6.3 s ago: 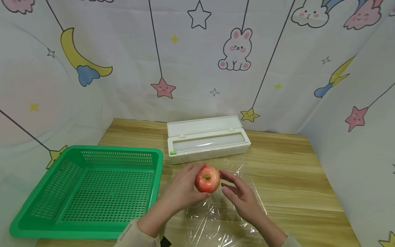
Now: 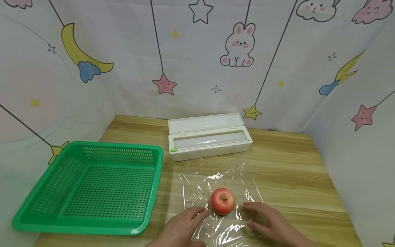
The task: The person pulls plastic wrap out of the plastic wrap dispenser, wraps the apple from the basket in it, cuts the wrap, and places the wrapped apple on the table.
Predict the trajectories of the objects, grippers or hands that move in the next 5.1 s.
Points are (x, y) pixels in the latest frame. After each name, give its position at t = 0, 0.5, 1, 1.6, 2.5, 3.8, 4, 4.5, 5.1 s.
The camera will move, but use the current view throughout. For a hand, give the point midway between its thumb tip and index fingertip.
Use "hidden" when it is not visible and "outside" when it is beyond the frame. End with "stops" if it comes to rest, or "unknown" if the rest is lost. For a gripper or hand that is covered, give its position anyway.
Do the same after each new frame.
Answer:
clear plastic wrap sheet: (220, 205) (220, 205) (220, 205) (220, 205) (221, 204) (219, 190) (219, 189) stops
left hand: (204, 225) (203, 237) (200, 242) (194, 246) outside (188, 213) (188, 208) (187, 202) (200, 198)
right hand: (242, 213) (246, 225) (246, 235) (249, 233) (254, 236) (250, 201) (250, 197) (247, 191) (245, 189)

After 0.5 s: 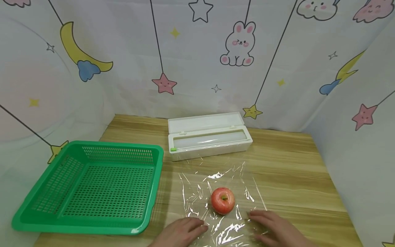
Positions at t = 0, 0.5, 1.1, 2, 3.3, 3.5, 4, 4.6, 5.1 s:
clear plastic wrap sheet: (220, 205) (220, 205) (220, 205) (221, 204) (219, 189) (219, 188) stops
left hand: (203, 236) (200, 241) (194, 246) outside (188, 212) (188, 208) (187, 202) (200, 198) (207, 202)
right hand: (246, 224) (246, 235) (249, 232) (254, 235) (250, 201) (250, 196) (247, 190) stops

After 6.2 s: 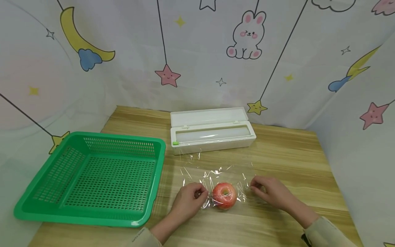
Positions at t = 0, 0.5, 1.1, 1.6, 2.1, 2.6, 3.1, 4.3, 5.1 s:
left hand: (203, 194) (203, 191) (220, 202) (219, 204) (221, 204) (219, 201) (218, 197) (219, 192) (218, 184)
right hand: (247, 187) (230, 187) (223, 189) (222, 188) (222, 188) (222, 187) (222, 186) (224, 182) (222, 188)

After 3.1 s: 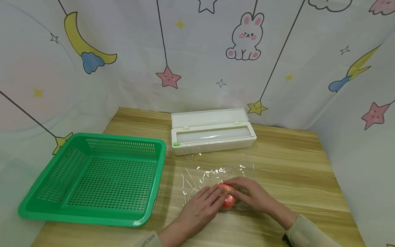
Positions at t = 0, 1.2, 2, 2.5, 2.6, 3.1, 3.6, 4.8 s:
red apple: (225, 196) (224, 193) (223, 189) (224, 187) (223, 186) (224, 184) (223, 182) (222, 178)
clear plastic wrap sheet: (219, 181) (219, 178) (219, 175) (220, 174) (220, 174) (219, 172) stops
left hand: (218, 197) (219, 192) (218, 184) (217, 181) (216, 180) (218, 184) (218, 181) (217, 172)
right hand: (222, 186) (224, 182) (223, 188) (222, 185) (222, 185) (223, 183) (222, 180) (221, 175)

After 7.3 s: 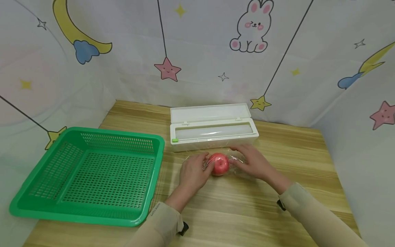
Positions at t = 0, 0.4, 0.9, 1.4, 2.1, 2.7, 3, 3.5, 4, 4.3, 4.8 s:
left hand: (208, 158) (205, 157) (193, 161) (190, 159) (180, 154) (194, 158) (211, 163) (217, 163) stops
right hand: (225, 155) (215, 164) (214, 163) (213, 162) (214, 162) (214, 162) (216, 161) (234, 158) (246, 158) (247, 155) (237, 150)

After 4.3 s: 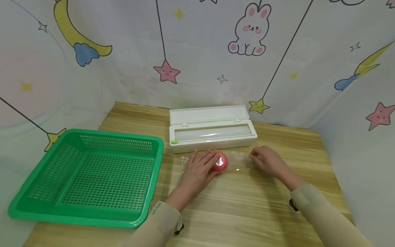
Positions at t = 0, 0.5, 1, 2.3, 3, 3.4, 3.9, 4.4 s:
clear plastic wrap sheet: (221, 162) (219, 162) (216, 162) (212, 163) (209, 165) stops
left hand: (215, 164) (214, 164) (213, 163) (194, 154) (194, 146) (182, 137) (178, 139) (177, 141)
right hand: (246, 156) (236, 152) (217, 162) (216, 156) (212, 151) (207, 149) (202, 149) (193, 148)

